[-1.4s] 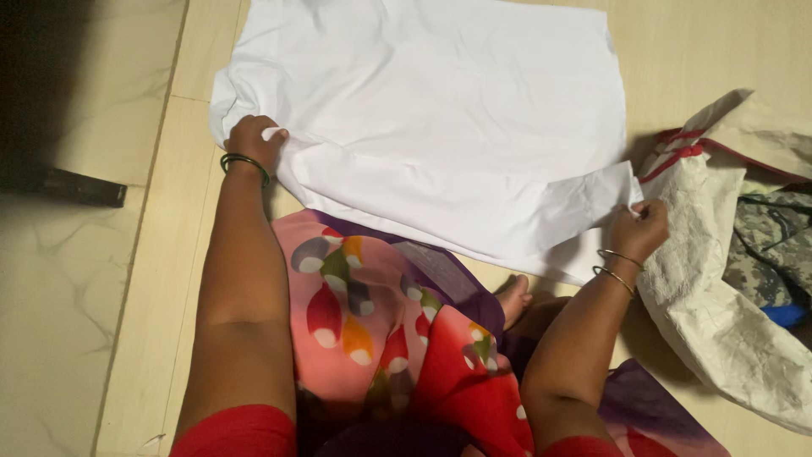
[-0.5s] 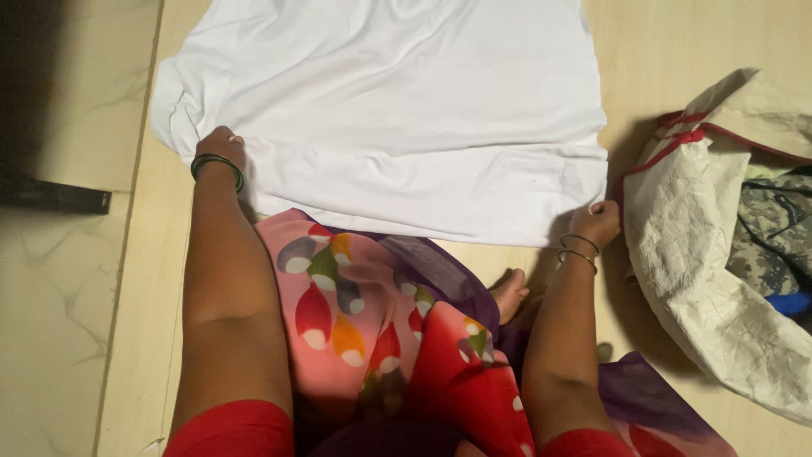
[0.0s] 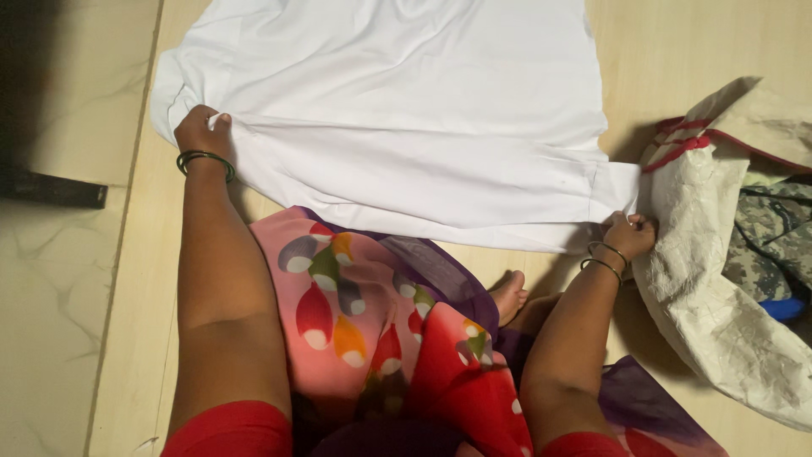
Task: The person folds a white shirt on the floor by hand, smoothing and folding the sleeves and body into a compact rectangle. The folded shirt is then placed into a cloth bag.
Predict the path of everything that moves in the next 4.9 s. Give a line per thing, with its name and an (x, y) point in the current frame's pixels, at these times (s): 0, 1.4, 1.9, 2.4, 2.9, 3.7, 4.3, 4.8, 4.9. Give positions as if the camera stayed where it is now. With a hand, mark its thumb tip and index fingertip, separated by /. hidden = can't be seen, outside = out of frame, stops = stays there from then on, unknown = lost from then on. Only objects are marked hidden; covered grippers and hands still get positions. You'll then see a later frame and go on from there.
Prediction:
white long-sleeved shirt: (396, 117) (405, 122) (408, 128) (411, 136) (411, 136) (424, 136) (430, 136) (453, 138) (454, 139)
left hand: (226, 116)/(216, 119) (295, 180)/(274, 167) (316, 185)/(290, 142) (316, 197)/(294, 169) (272, 101)/(231, 79) (279, 123)/(263, 111) (287, 84)/(242, 48) (346, 154)/(357, 154) (369, 142)/(358, 149)
right hand: (619, 209)/(633, 212) (584, 220)/(605, 220) (520, 191)/(536, 173) (526, 206)/(544, 189) (476, 155)/(487, 134) (457, 162)/(465, 139) stops

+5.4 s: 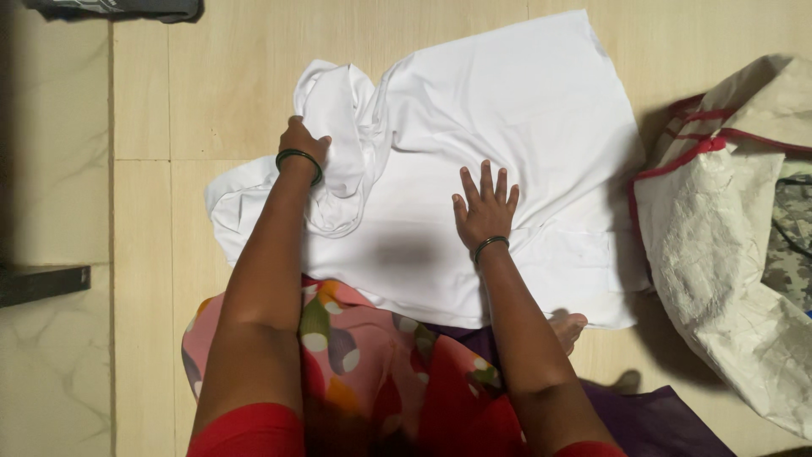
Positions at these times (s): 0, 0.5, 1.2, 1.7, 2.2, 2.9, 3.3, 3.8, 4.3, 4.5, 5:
white long-sleeved shirt: (450, 180) (449, 197) (443, 205) (443, 214) (443, 212) (435, 212) (405, 199) (406, 189) (404, 176) stops
left hand: (328, 141)/(295, 120) (355, 157)/(355, 136) (334, 255)/(344, 194) (326, 247)/(332, 190) (311, 212)/(322, 199) (299, 194)/(286, 185) (246, 106)/(216, 93) (363, 130)/(369, 122) (258, 5)/(290, 4) (267, 61)/(293, 66) (279, 133)/(259, 104)
right hand: (456, 199)/(464, 171) (461, 202)/(466, 179) (403, 178)/(417, 158) (621, 209)/(622, 211) (537, 186)/(558, 171) (577, 119)/(586, 109) unknown

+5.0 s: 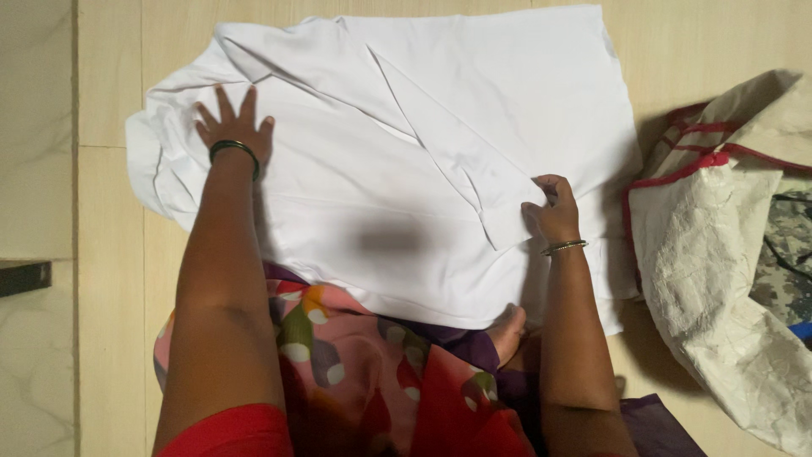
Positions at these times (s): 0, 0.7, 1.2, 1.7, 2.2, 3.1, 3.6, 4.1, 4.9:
white long-sleeved shirt: (400, 168) (396, 162) (394, 163) (398, 169) (399, 168) (397, 166) (398, 160) (399, 157) (398, 127)
left hand: (268, 122)/(245, 90) (309, 137)/(290, 97) (313, 138)/(294, 100) (315, 145)/(294, 104) (316, 141)/(294, 103) (279, 76)/(306, 86) (287, 63)/(306, 67) (282, 64)/(286, 62) (356, 66)/(341, 28)
right hand: (526, 203)/(540, 184) (558, 217)/(549, 179) (586, 206)/(591, 169) (653, 139)/(662, 152) (662, 174)/(685, 135) (796, 86)/outside (808, 118)/outside (724, 58)/(760, 15) (539, 99)/(556, 72)

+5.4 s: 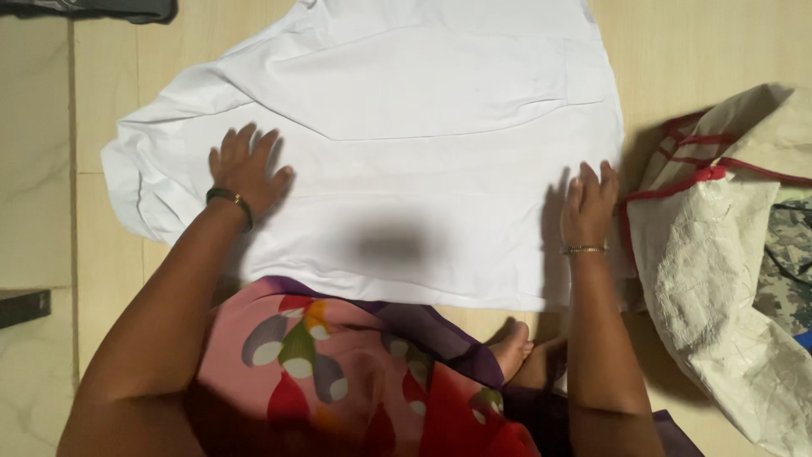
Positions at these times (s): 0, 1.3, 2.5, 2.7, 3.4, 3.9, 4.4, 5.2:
white long-sleeved shirt: (387, 150) (375, 169) (354, 198) (356, 199) (363, 215) (363, 215) (357, 179) (341, 143)
left hand: (289, 170)/(271, 129) (220, 235)/(207, 215) (184, 233)/(158, 225) (187, 237)/(165, 226) (231, 236)/(214, 193) (231, 276)/(215, 243) (231, 130)/(217, 148) (240, 110)/(244, 125)
right hand: (574, 181)/(583, 164) (603, 231)/(622, 242) (596, 238)/(598, 241) (597, 238)/(600, 241) (509, 214)/(523, 187) (509, 253)/(517, 226) (552, 124)/(578, 120) (567, 114)/(590, 100)

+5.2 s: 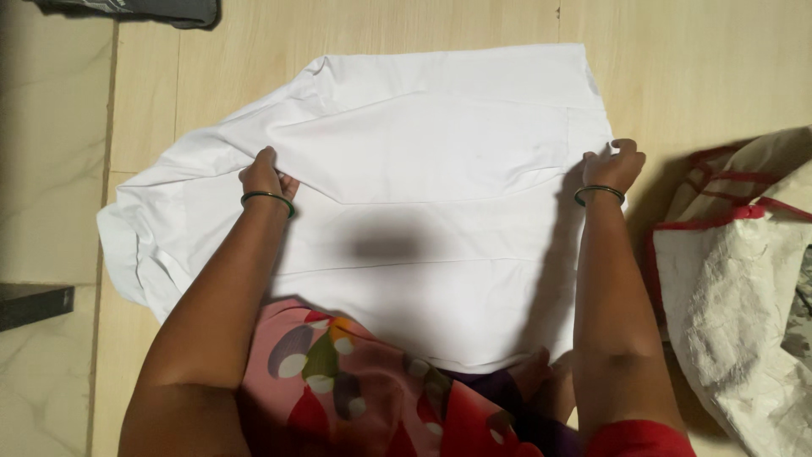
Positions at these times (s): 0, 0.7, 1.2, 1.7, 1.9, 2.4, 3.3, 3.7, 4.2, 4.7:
white long-sleeved shirt: (378, 209) (389, 222) (388, 227) (384, 224) (382, 223) (370, 222) (373, 206) (381, 204) (382, 208) (380, 256)
left hand: (268, 148)/(269, 160) (312, 162)/(327, 179) (329, 171)/(345, 166) (225, 131)/(272, 118) (209, 115)/(271, 99) (178, 106)/(215, 76) (206, 110)/(230, 84) (198, 102)/(219, 70) (208, 111)/(233, 84) (199, 134)/(223, 111)
right hand: (589, 157)/(614, 145) (722, 92)/(726, 75) (752, 71)/(757, 51) (765, 60)/(768, 37) (760, 60)/(761, 38) (748, 58)/(747, 36) (639, 93)/(638, 77) (697, 74)/(709, 47) (687, 106)/(692, 90) (666, 267)/(674, 257)

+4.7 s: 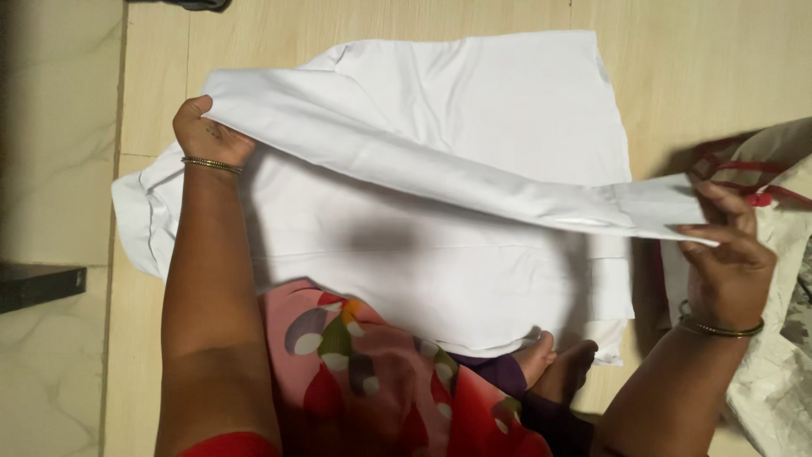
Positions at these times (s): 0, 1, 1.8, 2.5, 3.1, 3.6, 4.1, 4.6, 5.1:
white long-sleeved shirt: (400, 193) (406, 214) (403, 213) (404, 215) (405, 215) (407, 215) (403, 182) (394, 178) (393, 173)
left hand: (205, 99)/(229, 77) (216, 137)/(234, 131) (215, 150)/(224, 154) (206, 151)/(217, 151) (203, 146)/(217, 149) (246, 145)/(251, 151) (190, 66)/(190, 50) (274, 134)/(270, 138) (253, 86)/(218, 62)
right hand: (679, 239)/(688, 228) (636, 321)/(617, 307) (629, 344)/(609, 332) (650, 359)/(625, 348) (664, 364)/(638, 352) (681, 312)/(673, 296) unknown

